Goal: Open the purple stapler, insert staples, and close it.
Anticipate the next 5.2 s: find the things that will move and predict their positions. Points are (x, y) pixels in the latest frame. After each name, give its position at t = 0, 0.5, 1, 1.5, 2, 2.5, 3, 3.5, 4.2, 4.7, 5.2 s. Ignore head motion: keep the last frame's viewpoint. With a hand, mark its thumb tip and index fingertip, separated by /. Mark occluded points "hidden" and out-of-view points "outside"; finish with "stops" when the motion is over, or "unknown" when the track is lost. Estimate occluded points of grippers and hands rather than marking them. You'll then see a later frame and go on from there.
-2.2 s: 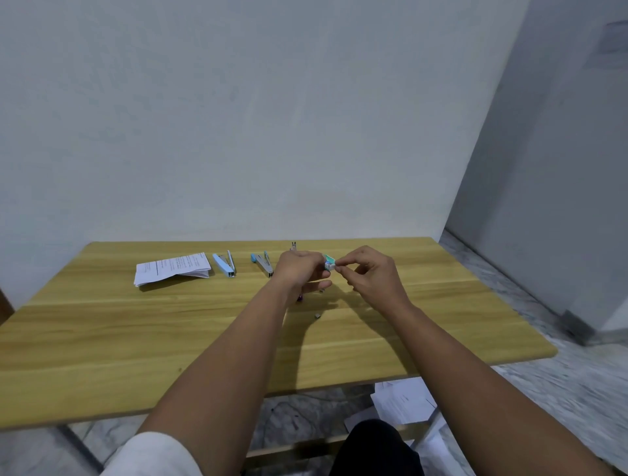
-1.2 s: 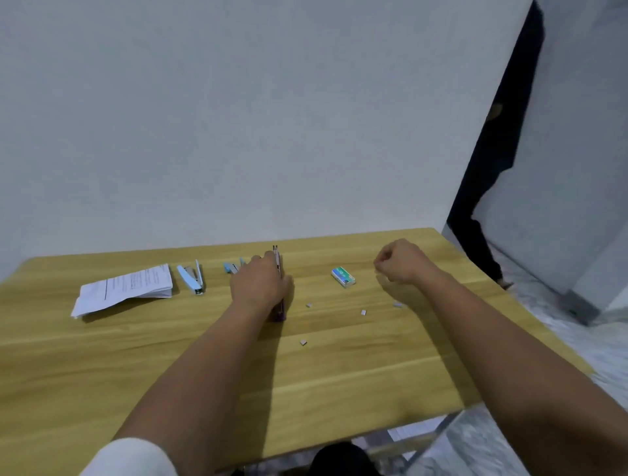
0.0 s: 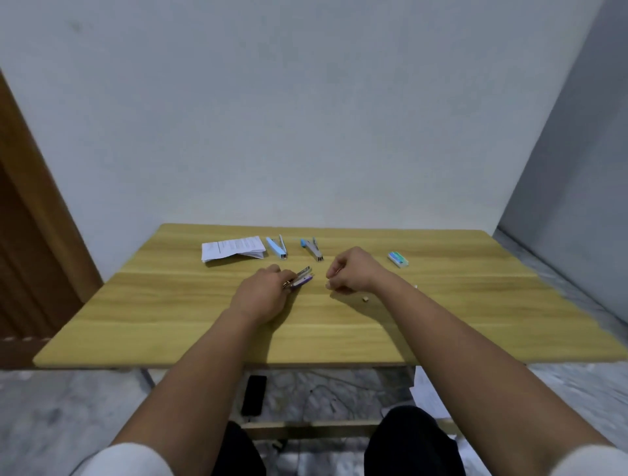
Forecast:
purple stapler: (297, 281) (283, 280) (284, 279) (281, 275) (274, 271) (274, 272) (269, 274) (270, 276) (264, 276) stops
short strip of staples: hidden (315, 292) (305, 286) (309, 285) (312, 284) (312, 284) (294, 275) stops
left hand: (290, 285)/(295, 272) (285, 290)/(290, 277) (286, 289)/(284, 280) (283, 284)/(282, 276) (276, 276)/(279, 271) (278, 274)/(279, 276) (275, 274)/(270, 283) (281, 278)/(274, 285) (281, 277)/(273, 283) (281, 277)/(273, 283) (282, 268)/(278, 279)
right hand: (334, 288)/(334, 282) (320, 295)/(319, 291) (321, 287)/(320, 288) (298, 294)/(304, 296) (316, 288)/(317, 286) (314, 286)/(313, 284) (294, 277)/(291, 276) (296, 281)/(293, 278) (294, 286)/(292, 278) (294, 278)/(294, 275) (297, 282)/(294, 276)

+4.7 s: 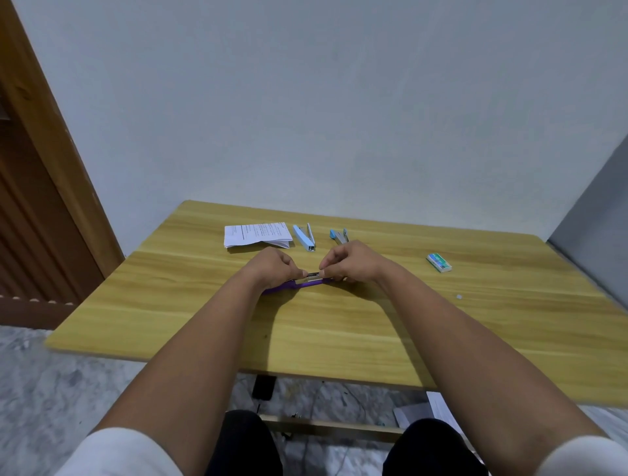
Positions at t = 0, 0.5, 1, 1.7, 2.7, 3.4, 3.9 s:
purple stapler: (299, 283) (298, 281) (313, 275) (330, 277) (316, 281) (316, 281) (321, 280)
short strip of staples: (321, 274) (324, 272) (334, 272) (344, 274) (335, 274) (334, 273) hidden
left hand: (309, 273)/(300, 278) (312, 264)/(305, 274) (317, 275)/(316, 271) (329, 273)/(321, 280) stops
right hand: (323, 275)/(323, 271) (327, 280)/(324, 274) (339, 278)/(333, 273) (344, 280)/(343, 275) (338, 281)/(337, 275) (334, 282)/(335, 274) (343, 278)/(336, 273)

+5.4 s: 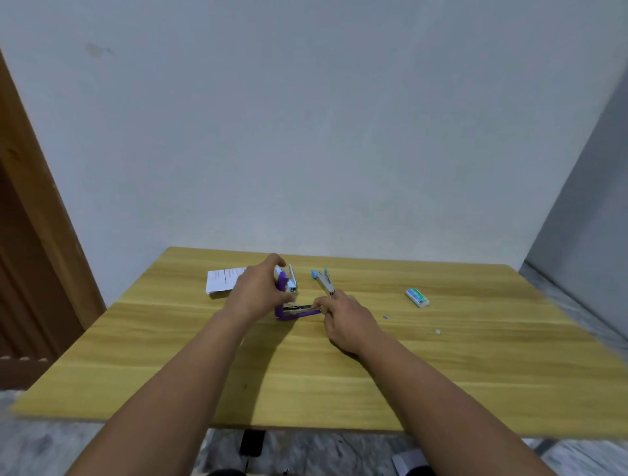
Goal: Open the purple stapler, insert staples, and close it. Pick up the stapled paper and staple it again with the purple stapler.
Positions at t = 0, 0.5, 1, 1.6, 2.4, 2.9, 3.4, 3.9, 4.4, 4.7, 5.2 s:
purple stapler: (291, 308) (308, 303) (306, 291) (315, 310) (292, 271) (289, 291) (294, 294) (291, 286) (285, 290) (290, 297) (288, 289)
folded printed paper: (225, 281) (225, 281) (225, 281) (244, 273) (247, 269) (240, 294) (244, 287) (235, 277) (233, 268) (227, 267) (233, 270)
left hand: (293, 299)/(286, 271) (296, 312)/(302, 279) (305, 297)/(302, 291) (237, 290)/(234, 272) (242, 277)/(249, 263) (235, 298)/(247, 290) (244, 292)/(240, 269) (247, 287)/(221, 264) (241, 293)/(246, 278) (238, 290)/(243, 278) (244, 291)/(246, 281)
right hand: (327, 312)/(314, 305) (330, 312)/(316, 307) (321, 274)/(316, 277) (294, 305)/(316, 306) (270, 274)/(272, 270) (264, 274)/(269, 288) (270, 292)/(276, 292) (270, 276)/(273, 278) (269, 282)/(271, 282) (285, 265)/(271, 289) (276, 308)/(283, 293)

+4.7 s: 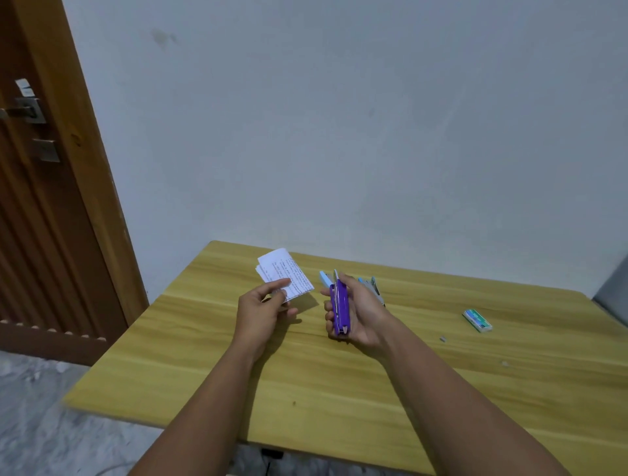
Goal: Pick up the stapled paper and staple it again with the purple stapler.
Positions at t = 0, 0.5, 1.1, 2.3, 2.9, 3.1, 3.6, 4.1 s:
purple stapler: (339, 308) (338, 299) (325, 309) (322, 314) (317, 314) (313, 310) (365, 287) (403, 287)
folded printed paper: (285, 274) (290, 277) (290, 275) (296, 280) (296, 280) (292, 280) (285, 285) (290, 279)
left hand: (286, 295)/(291, 283) (291, 297)/(295, 286) (297, 299)/(297, 286) (299, 302)/(295, 281) (295, 302)/(293, 283) (294, 300)/(290, 281) (279, 293)/(272, 269) (281, 287)/(275, 274)
right hand: (336, 273)/(318, 296) (325, 318)/(332, 303) (316, 284)/(310, 307) (311, 294)/(303, 301) (307, 288)/(302, 301) (302, 283)/(312, 287) (359, 287)/(367, 273) (395, 291)/(415, 283)

